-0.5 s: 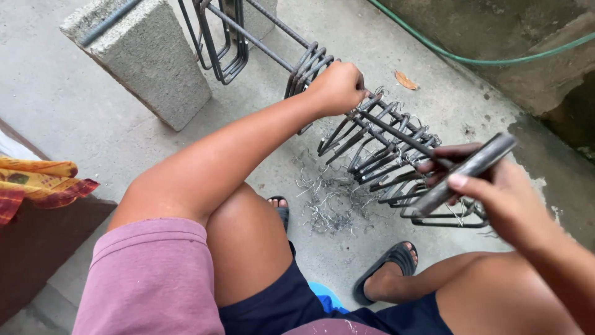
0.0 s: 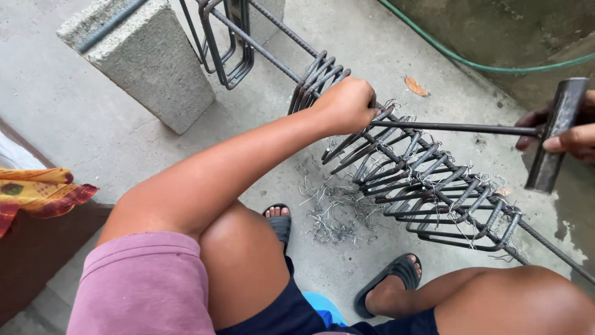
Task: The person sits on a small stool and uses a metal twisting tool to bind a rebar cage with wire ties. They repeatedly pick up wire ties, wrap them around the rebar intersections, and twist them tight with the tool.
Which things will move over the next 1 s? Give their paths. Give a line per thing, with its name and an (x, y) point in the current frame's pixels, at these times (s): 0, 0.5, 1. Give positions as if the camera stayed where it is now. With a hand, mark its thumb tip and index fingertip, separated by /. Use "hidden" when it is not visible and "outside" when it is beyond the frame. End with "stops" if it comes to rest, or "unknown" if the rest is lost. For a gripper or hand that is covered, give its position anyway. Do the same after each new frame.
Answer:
metal T-handle twisting tool: (493, 129) (479, 87) (449, 45)
right hand: (553, 146)/(521, 126) (528, 82)/(517, 56) (471, 4)/(490, 12)

